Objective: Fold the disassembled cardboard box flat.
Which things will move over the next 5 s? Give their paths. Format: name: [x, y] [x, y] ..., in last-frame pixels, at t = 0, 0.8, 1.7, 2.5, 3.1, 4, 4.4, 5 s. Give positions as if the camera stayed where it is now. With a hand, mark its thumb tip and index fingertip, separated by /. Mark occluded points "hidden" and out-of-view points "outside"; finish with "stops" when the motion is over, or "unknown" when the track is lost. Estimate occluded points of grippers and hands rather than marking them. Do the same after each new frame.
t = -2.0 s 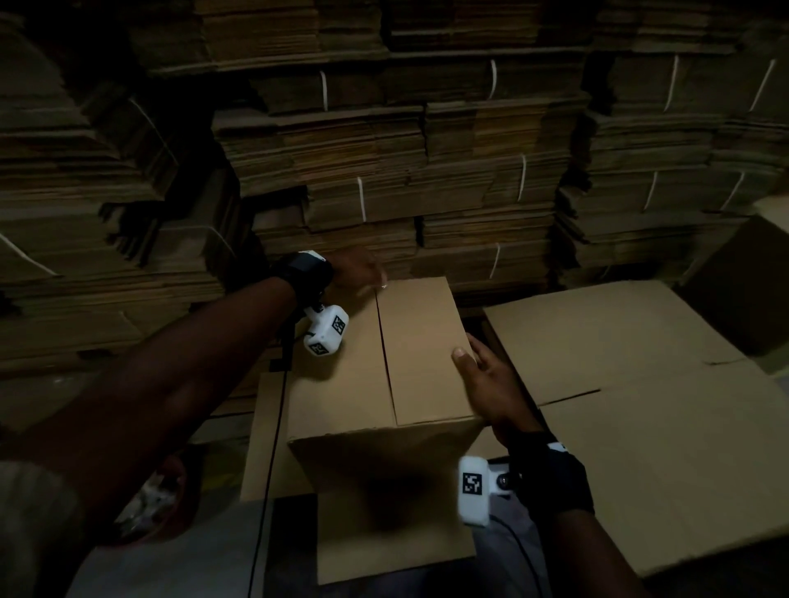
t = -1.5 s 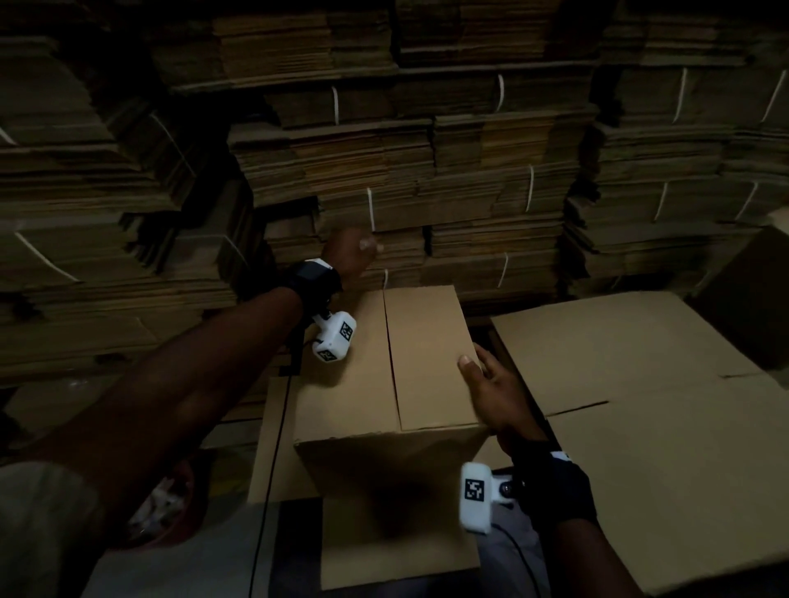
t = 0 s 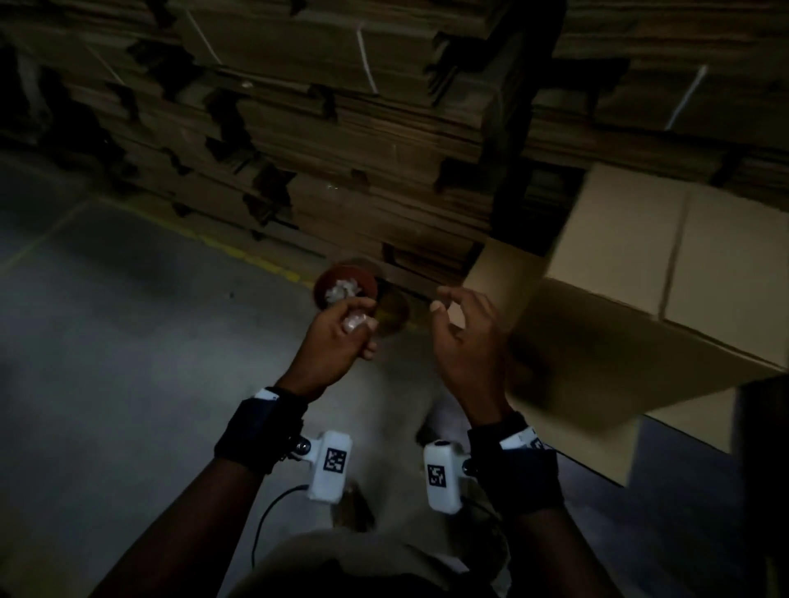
brown stapled cardboard box: [641, 314] [641, 314] [641, 314] [641, 314] [577, 305] [571, 313] [561, 312] [598, 311]
crumpled clear packing tape: [356, 322] [306, 255] hidden hidden hidden hidden hidden hidden
left hand: [368, 322]/[371, 308] [312, 261]/[307, 252] [309, 242]/[310, 238] [511, 319]/[517, 307] [619, 300]/[605, 250] [585, 245]/[540, 222] [574, 246]/[538, 211] [634, 225]/[643, 223]
right hand: [439, 305]/[436, 294] [338, 241]/[339, 239] [349, 222]/[358, 224] [610, 348]/[638, 339] [679, 320]/[740, 281] [783, 269]/outside [785, 294]/outside [683, 348]/[693, 340]

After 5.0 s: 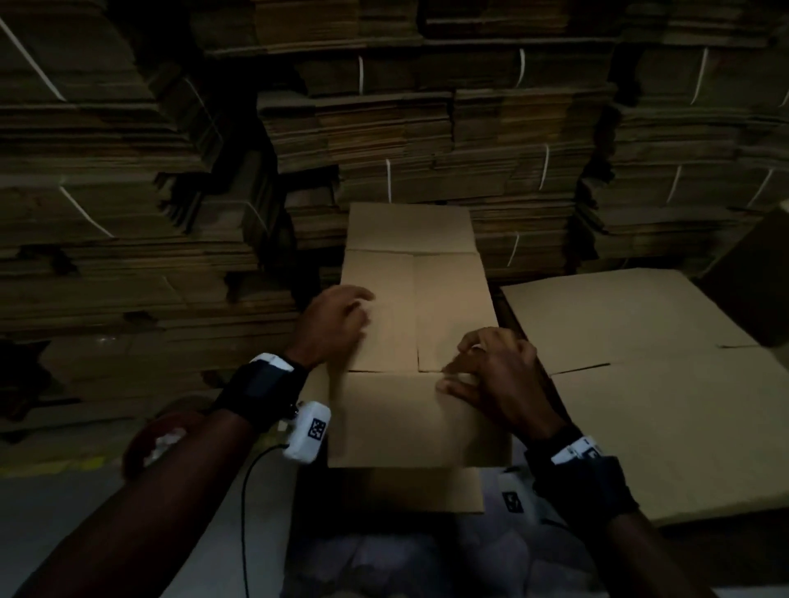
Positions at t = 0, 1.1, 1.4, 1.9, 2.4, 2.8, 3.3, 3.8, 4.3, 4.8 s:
brown stapled cardboard box: [413, 351] [407, 353] [414, 345] [413, 354] [430, 345] [429, 345] [402, 366] [400, 359] [355, 406] [346, 463]
left hand: [366, 302]/[374, 296] [341, 282]/[341, 282] [343, 345]/[289, 325] [373, 386]/[336, 354] [359, 407]/[306, 368] [342, 409]/[321, 396] [380, 363]/[345, 311] [341, 351]/[315, 333] [250, 369]/[221, 352] [217, 480]/[210, 461]
right hand: [441, 382]/[446, 371] [467, 312]/[457, 301] [501, 352]/[522, 316] [472, 388]/[493, 326] [357, 365]/[366, 358] [358, 363]/[359, 362] [471, 312]/[459, 315] [485, 329]/[501, 305] [360, 391]/[377, 356] [386, 473]/[429, 444]

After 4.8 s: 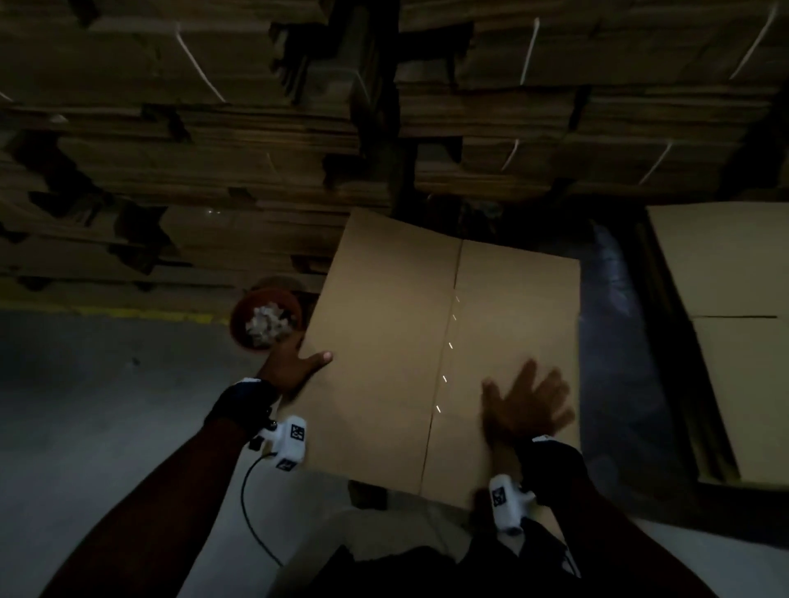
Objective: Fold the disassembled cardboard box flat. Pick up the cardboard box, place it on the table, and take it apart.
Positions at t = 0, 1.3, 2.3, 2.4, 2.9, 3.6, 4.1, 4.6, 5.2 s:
brown stapled cardboard box: [441, 364] [732, 364] [783, 362] [780, 356] [767, 351] [736, 319] stops
left hand: [331, 355]/[322, 338] [680, 279]/[694, 219] [749, 219]/[750, 214] [749, 213]/[746, 203] [753, 214]/[720, 210] outside outside outside outside
right hand: [486, 381]/[531, 363] outside outside outside outside outside outside outside outside

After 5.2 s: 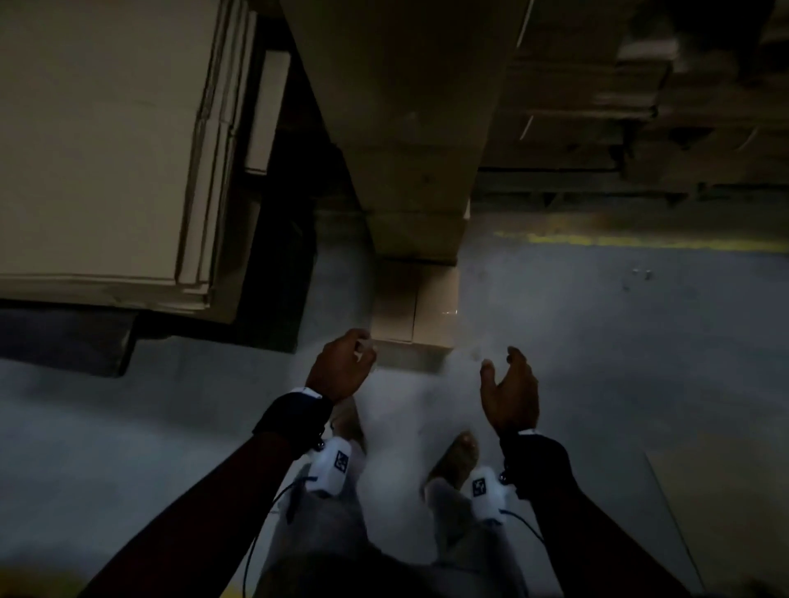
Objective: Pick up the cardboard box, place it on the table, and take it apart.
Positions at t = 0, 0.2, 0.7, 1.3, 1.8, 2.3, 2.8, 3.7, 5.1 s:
small taped cardboard box: [414, 305] [414, 305] [417, 306] [404, 329] [262, 496] outside outside outside outside
left hand: [375, 347]/[369, 337] [377, 340]/[371, 332] [392, 315]/[372, 298] [363, 352]/[320, 323] [224, 586]/[151, 588] outside outside outside outside
right hand: [486, 361]/[509, 351] [465, 347]/[487, 337] [439, 321]/[462, 309] [449, 345]/[481, 308] [315, 483]/[318, 402] outside outside outside outside

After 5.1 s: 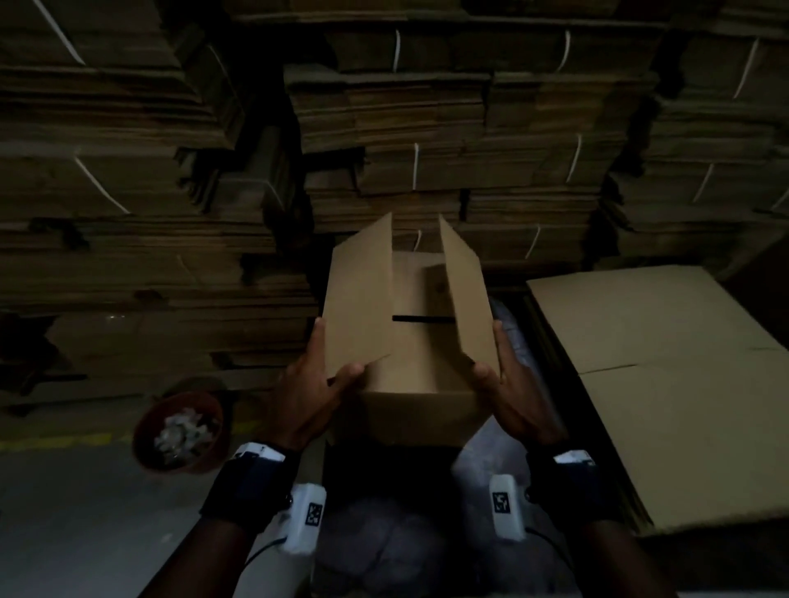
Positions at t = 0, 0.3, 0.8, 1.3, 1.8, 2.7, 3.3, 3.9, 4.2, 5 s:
small taped cardboard box: [409, 339] [413, 339] [411, 335] [401, 330] [409, 314] [425, 338] [416, 329] [424, 327] [428, 332] [420, 331]
left hand: [358, 361]/[320, 314] [262, 353]/[283, 360] [313, 352]/[293, 353] [335, 327]/[288, 310] [360, 310]/[335, 276] [408, 329]/[423, 318] [401, 321]/[415, 314] [410, 305]/[422, 296] [408, 269]/[393, 268] [372, 379]/[309, 316]
right hand: [483, 357]/[498, 314] [538, 360]/[545, 354] [512, 326]/[510, 342] [502, 354]/[496, 327] [455, 403]/[457, 353] [469, 314]/[457, 306] [442, 293]/[419, 293] [429, 278]/[419, 280] [471, 254]/[471, 250] [497, 330]/[511, 284]

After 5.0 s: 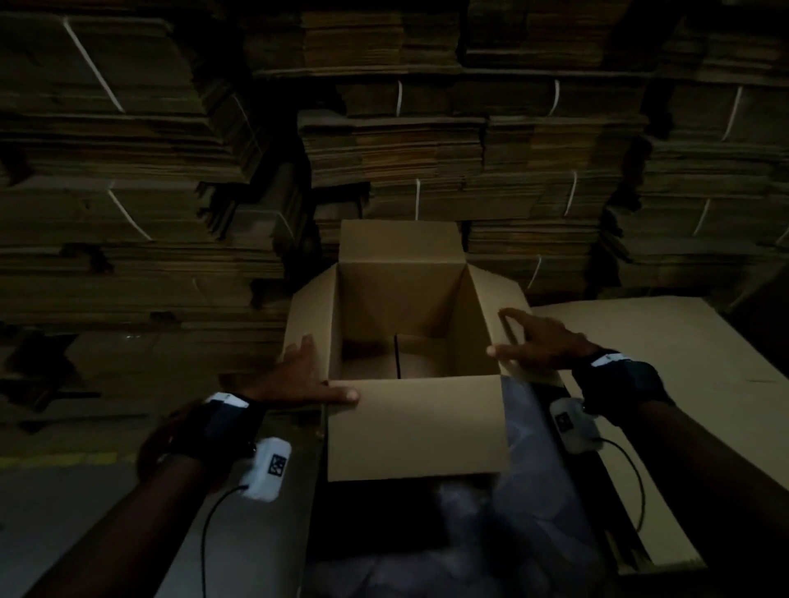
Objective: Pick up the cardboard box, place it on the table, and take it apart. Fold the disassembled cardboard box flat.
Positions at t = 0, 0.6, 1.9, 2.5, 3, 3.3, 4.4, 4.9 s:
small taped cardboard box: [411, 351] [405, 339] [411, 362] [452, 315] [450, 326] [456, 309] [435, 384] [435, 383]
left hand: [359, 395]/[306, 336] [336, 403]/[270, 378] [337, 374]/[301, 330] [379, 366]/[356, 356] [380, 331]/[354, 294] [372, 309]/[351, 256] [452, 410]/[433, 376] [433, 388]/[432, 377]
right hand: [484, 352]/[500, 310] [364, 377]/[374, 388] [476, 307]/[461, 317] [503, 379]/[536, 355] [535, 330]/[548, 302] [543, 317]/[557, 285] [497, 338]/[516, 314] [492, 335]/[509, 313]

